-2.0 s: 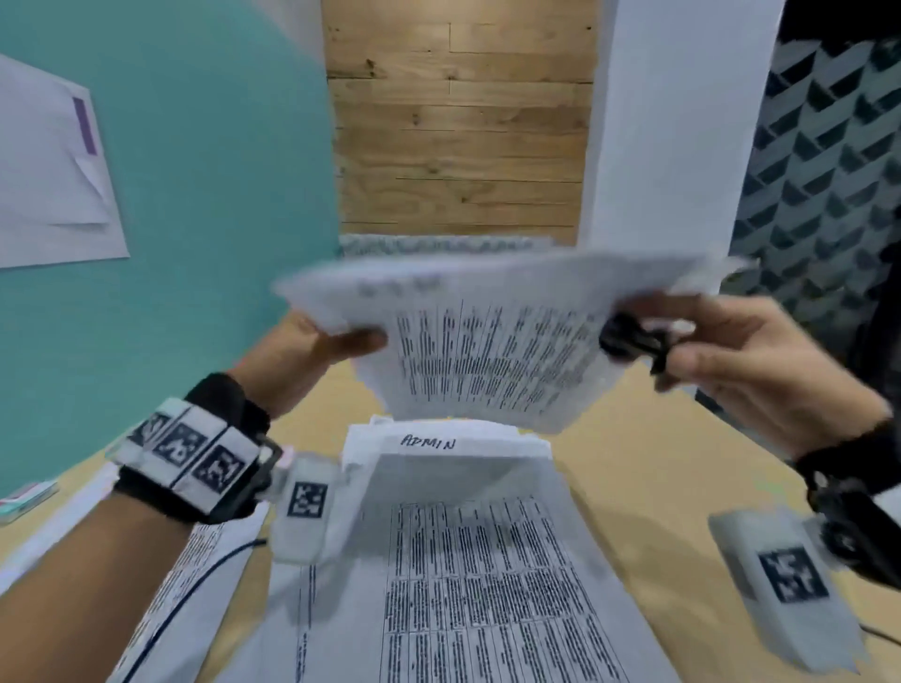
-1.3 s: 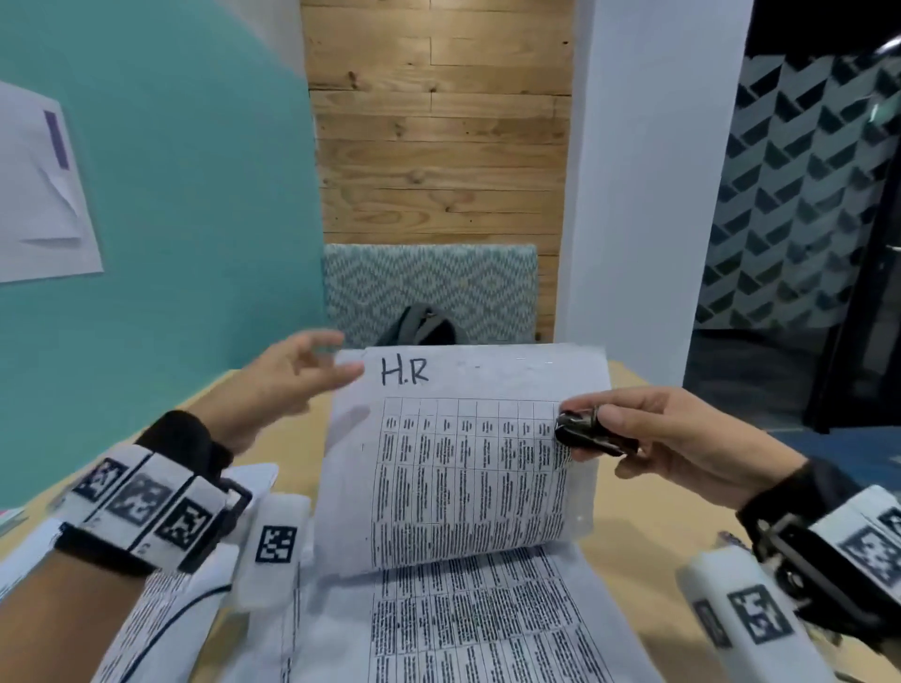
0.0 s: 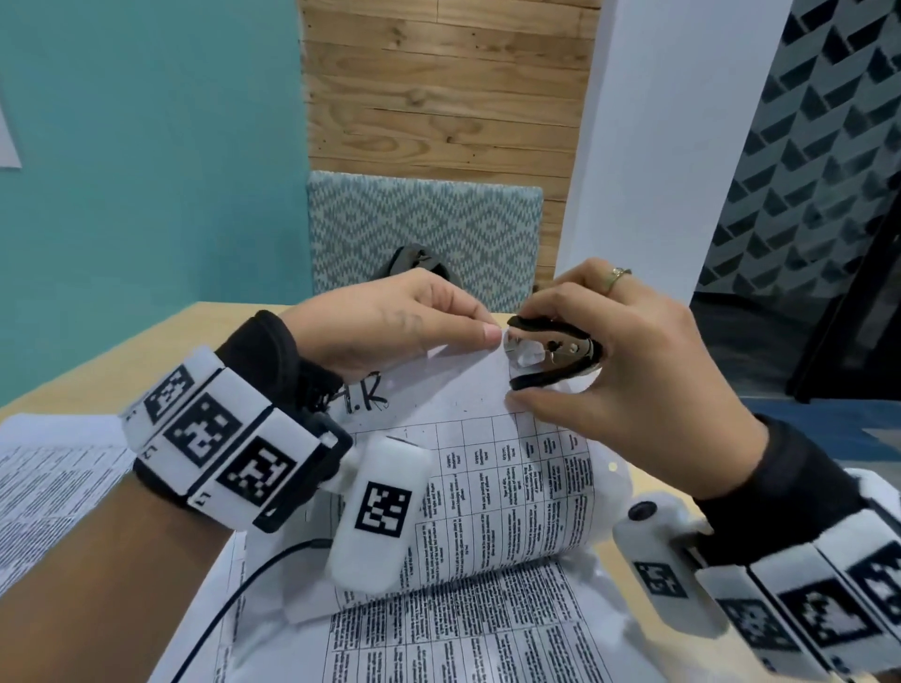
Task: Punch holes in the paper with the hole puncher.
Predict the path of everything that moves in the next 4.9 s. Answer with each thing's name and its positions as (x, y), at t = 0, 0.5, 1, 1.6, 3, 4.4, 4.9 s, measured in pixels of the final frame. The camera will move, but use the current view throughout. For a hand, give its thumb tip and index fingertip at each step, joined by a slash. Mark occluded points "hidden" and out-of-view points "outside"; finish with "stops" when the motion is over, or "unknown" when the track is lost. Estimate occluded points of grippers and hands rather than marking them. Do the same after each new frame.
small black and metal puncher (claw style): (553, 353) (552, 359) (559, 353) (559, 364) (604, 335) (585, 371) (585, 375)
printed sheets marked H.R: (467, 472) (468, 478) (470, 475) (471, 480) (494, 476) (490, 487) (493, 485)
left hand: (514, 340)/(499, 368) (510, 347)/(503, 368) (507, 345)/(508, 367) (516, 349)/(511, 376) (542, 355)/(531, 367) (532, 354)/(548, 372) (533, 359)/(551, 377)
right hand: (511, 402)/(513, 328) (511, 416)/(513, 343) (510, 411)/(521, 340) (513, 413)/(551, 356) (549, 378)/(567, 338) (545, 435)/(563, 360) (541, 425)/(576, 367)

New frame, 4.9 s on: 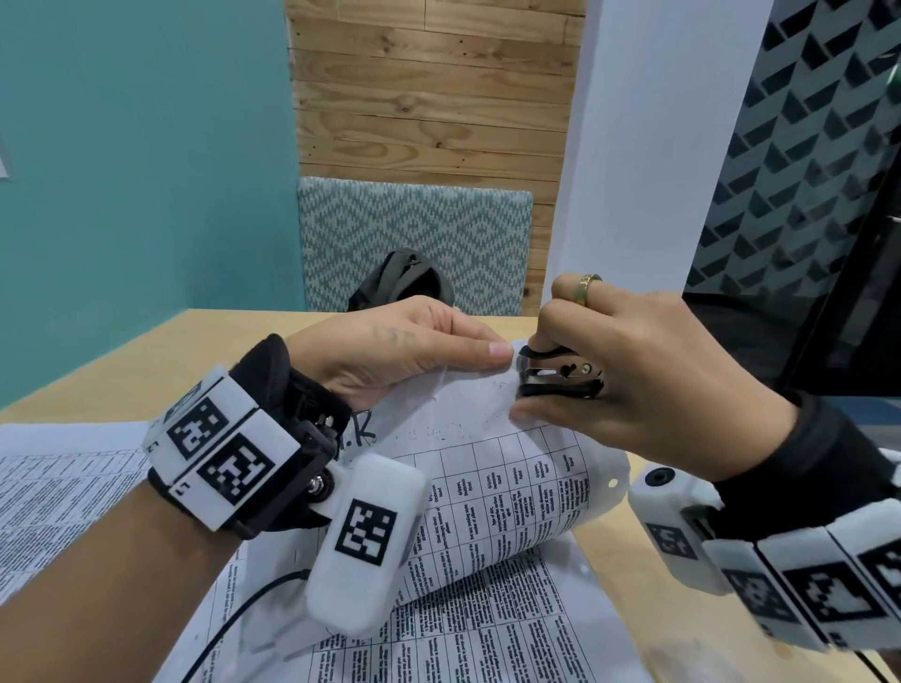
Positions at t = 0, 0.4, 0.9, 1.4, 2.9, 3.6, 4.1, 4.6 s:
small black and metal puncher (claw style): (559, 373) (572, 361) (596, 338) (609, 322) (636, 322) (604, 310) (531, 519) (522, 539)
printed sheets marked H.R: (472, 482) (464, 482) (466, 479) (487, 472) hidden (282, 111) outside outside
left hand: (509, 359)/(528, 376) (514, 367)/(528, 373) (523, 360)/(527, 365) (541, 356)/(535, 360) (331, 367)/(365, 319) (164, 85)/(176, 97) outside outside
right hand: (517, 422)/(551, 366) (512, 408)/(544, 358) (530, 392)/(560, 344) (546, 365)/(568, 324) (673, 370)/(584, 321) (569, 330)/(553, 298) (515, 576)/(482, 529) (502, 614)/(484, 555)

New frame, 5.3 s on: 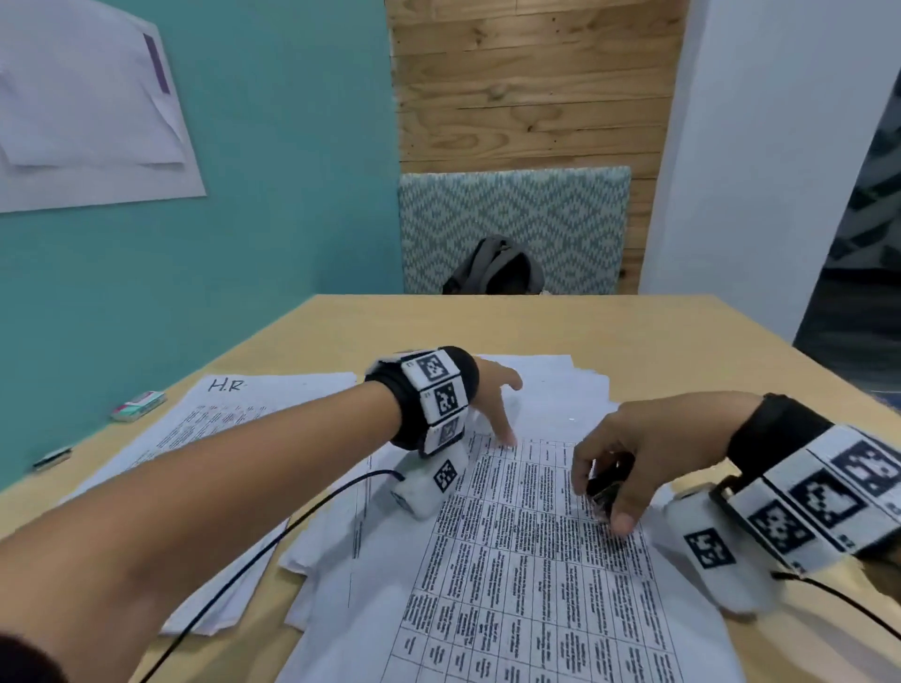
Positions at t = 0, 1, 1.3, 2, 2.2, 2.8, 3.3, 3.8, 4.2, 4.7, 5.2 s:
small black and metal puncher (claw style): (608, 482) (637, 384) (640, 317) (686, 111) (677, 305) (632, 380) (628, 391) (591, 278) (586, 320) stops
printed sheets with a table: (528, 556) (530, 461) (533, 387) (499, 132) (482, 255) (483, 372) (520, 386) (513, 388) stops
left hand: (521, 438)/(517, 384) (515, 316)/(510, 320) (514, 248)/(508, 244) (411, 128)/(409, 91) (400, 218)/(408, 252) (473, 256)/(446, 199) (552, 317)/(531, 323) (537, 316)/(522, 329) (541, 309)/(534, 330) (546, 312)/(550, 333) (549, 306)/(552, 331)
right hand: (604, 538)/(574, 500) (616, 392)/(618, 382) (641, 302)/(607, 299) (707, 137)/(677, 52) (741, 376)/(656, 268) (663, 420)/(591, 348) (643, 421)/(594, 352) (549, 294)/(541, 262) (542, 356)/(554, 298) (542, 366)/(540, 299) (539, 363)/(551, 308)

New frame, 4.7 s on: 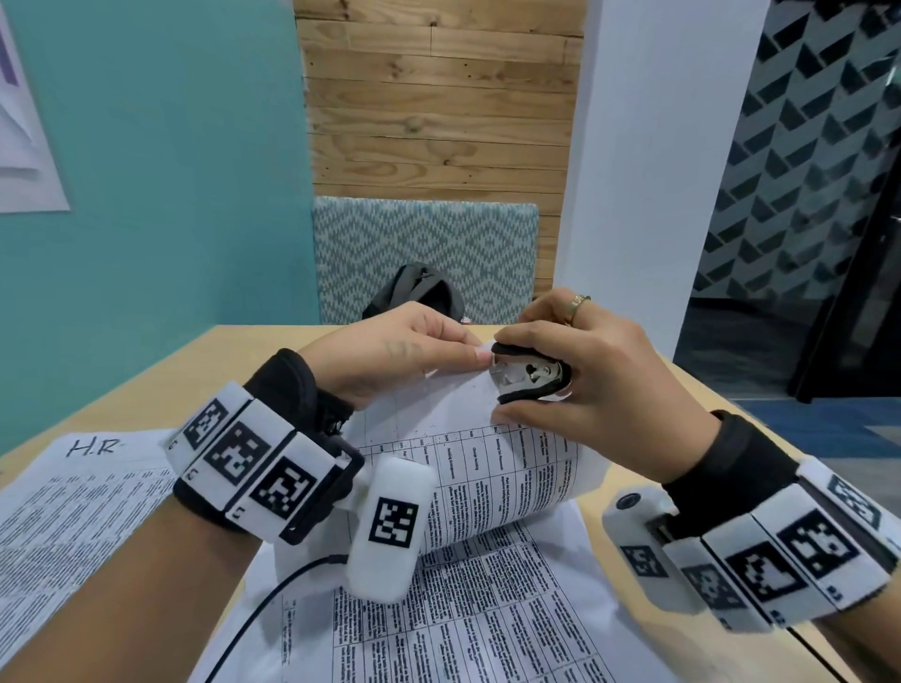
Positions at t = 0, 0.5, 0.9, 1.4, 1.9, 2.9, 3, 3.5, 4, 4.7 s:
small black and metal puncher (claw style): (531, 373) (533, 373) (539, 375) (552, 361) (567, 338) (559, 361) stops
left hand: (495, 360)/(498, 381) (500, 357)/(500, 380) (508, 363)/(506, 381) (512, 374)/(513, 375) (519, 356)/(509, 367) (511, 367)/(524, 374) (510, 365)/(527, 374) stops
right hand: (495, 422)/(489, 347) (493, 418)/(500, 357) (492, 410)/(516, 364) (497, 395)/(511, 351) (522, 374)/(522, 330) (523, 415)/(521, 346) (525, 415)/(517, 344) (528, 422)/(521, 354) (525, 420)/(522, 356) (516, 408)/(536, 363)

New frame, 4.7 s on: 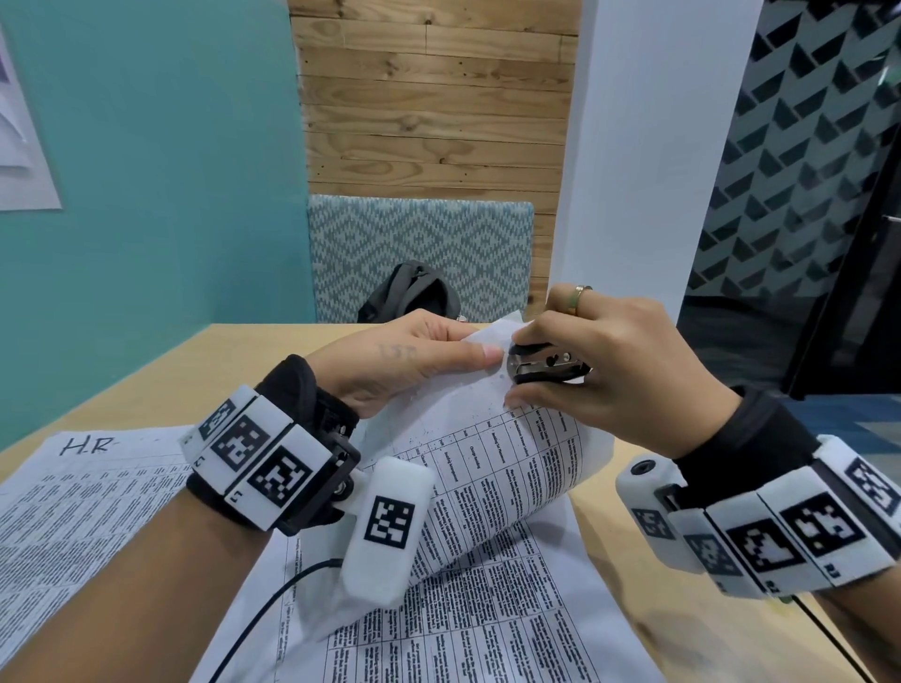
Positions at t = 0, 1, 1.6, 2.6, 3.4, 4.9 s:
small black and metal puncher (claw style): (548, 363) (583, 318) (576, 386) (561, 398) (567, 380) (527, 441)
printed sheets with a table: (472, 453) (484, 444) (477, 456) (481, 464) (483, 448) (23, 589)
left hand: (499, 355)/(522, 370) (520, 345)/(541, 343) (500, 345)/(500, 352) (510, 312)/(501, 355) (500, 353)/(478, 346) outside
right hand: (506, 404)/(527, 359) (530, 360)/(529, 311) (545, 455)/(532, 385) (541, 452)/(513, 410) (577, 412)/(527, 384) (528, 437)/(502, 447)

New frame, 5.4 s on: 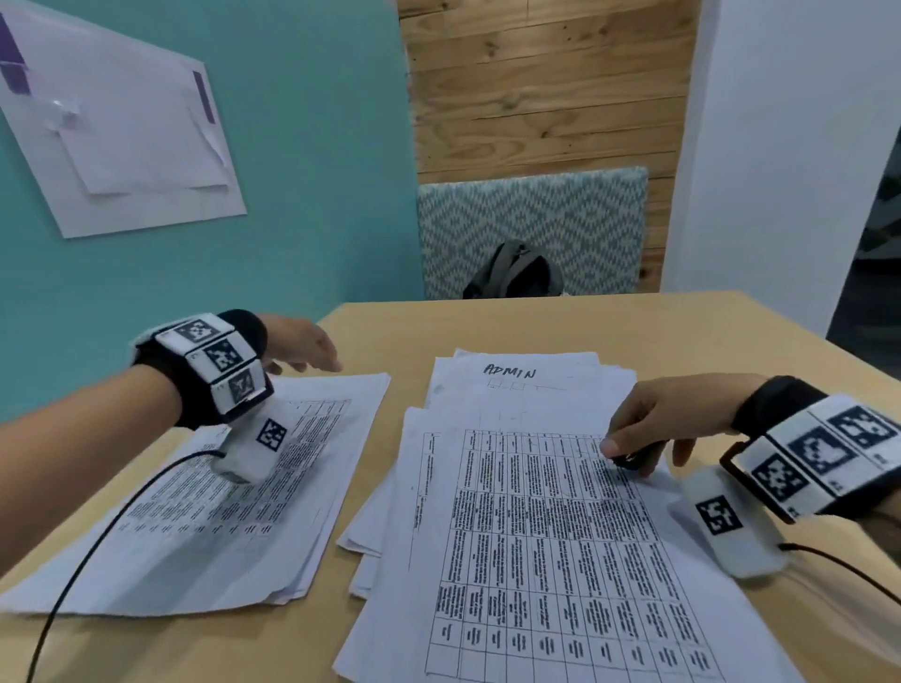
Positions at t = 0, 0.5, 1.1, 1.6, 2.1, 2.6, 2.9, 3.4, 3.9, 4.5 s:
small black and metal puncher (claw style): (633, 456) (644, 457) (671, 360) (694, 294) (690, 181) (732, 327) (730, 345) (715, 378) (685, 273) (596, 293)
fanned printed sheets with a table: (549, 542) (549, 542) (546, 431) (560, 353) (534, 216) (544, 291) (534, 312) (543, 363) (551, 385) (549, 382)
left hand: (344, 366)/(335, 364) (509, 435)/(499, 401) (512, 313)/(493, 304) (473, 253)/(422, 196) (441, 190)/(447, 187) (440, 280)/(466, 263) (440, 295)/(464, 275) (545, 279)/(528, 286) (543, 312)/(533, 320) (549, 308)/(539, 325)
right hand: (593, 445)/(615, 466) (606, 450)/(611, 460) (639, 335)/(631, 354) (679, 264)/(648, 275) (680, 156)/(652, 146) (736, 331)/(681, 288) (732, 336)/(667, 303) (710, 362)/(652, 348) (690, 210)/(653, 257) (558, 335)/(568, 275)

